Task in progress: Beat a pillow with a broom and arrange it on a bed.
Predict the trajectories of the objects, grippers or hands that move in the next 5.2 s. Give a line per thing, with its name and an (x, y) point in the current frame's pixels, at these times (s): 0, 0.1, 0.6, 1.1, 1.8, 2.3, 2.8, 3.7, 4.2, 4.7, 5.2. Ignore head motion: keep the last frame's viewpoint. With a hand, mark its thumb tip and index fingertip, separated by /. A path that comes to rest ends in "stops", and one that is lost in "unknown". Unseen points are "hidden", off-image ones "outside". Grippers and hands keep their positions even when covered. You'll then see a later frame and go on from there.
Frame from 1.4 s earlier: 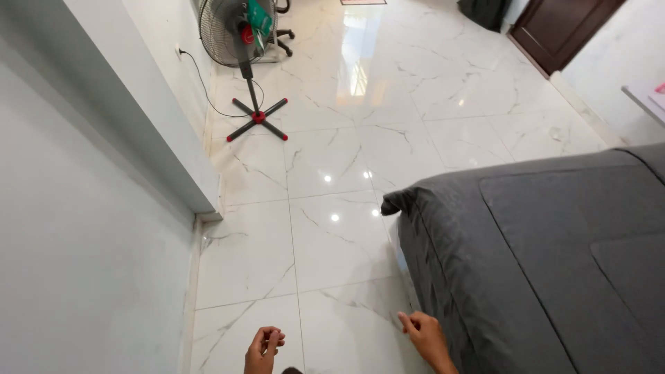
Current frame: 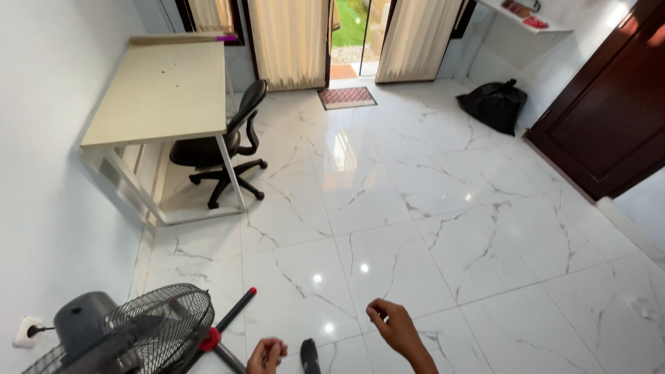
dark wooden door with cream curtain: (289, 42) (289, 42) (289, 42) (289, 42) (289, 42) (289, 42) outside outside outside outside outside
left hand: (276, 345)/(279, 346) (275, 308)/(280, 309) (285, 178)/(289, 181) (288, 128)/(290, 129) (303, 28)/(304, 30) (302, 3)/(303, 5) outside outside outside outside outside
right hand: (370, 311)/(370, 316) (359, 287)/(360, 293) (364, 203)/(366, 210) (350, 102)/(351, 108) (345, 45)/(344, 50) (330, 9)/(329, 14) outside outside outside outside outside

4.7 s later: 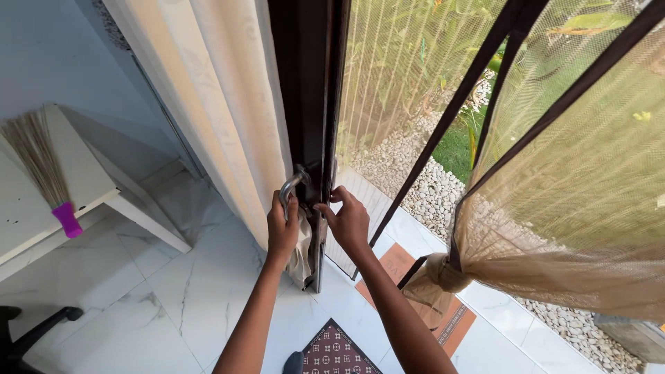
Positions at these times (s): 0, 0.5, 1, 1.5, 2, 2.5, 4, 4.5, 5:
dark wooden door with cream curtain: (265, 130) (263, 126) (258, 123) (255, 128) (269, 130) (397, 96) hidden hidden hidden
left hand: (294, 197)/(292, 204) (284, 182)/(282, 187) (281, 170)/(280, 169) (279, 172)/(278, 171) (288, 172)/(285, 175) (375, 323)/(380, 316) outside outside unknown
right hand: (316, 207)/(334, 200) (305, 193)/(322, 183) (304, 180)/(317, 168) (300, 181)/(313, 167) (308, 182)/(322, 167) (446, 340)/(450, 337) outside outside outside

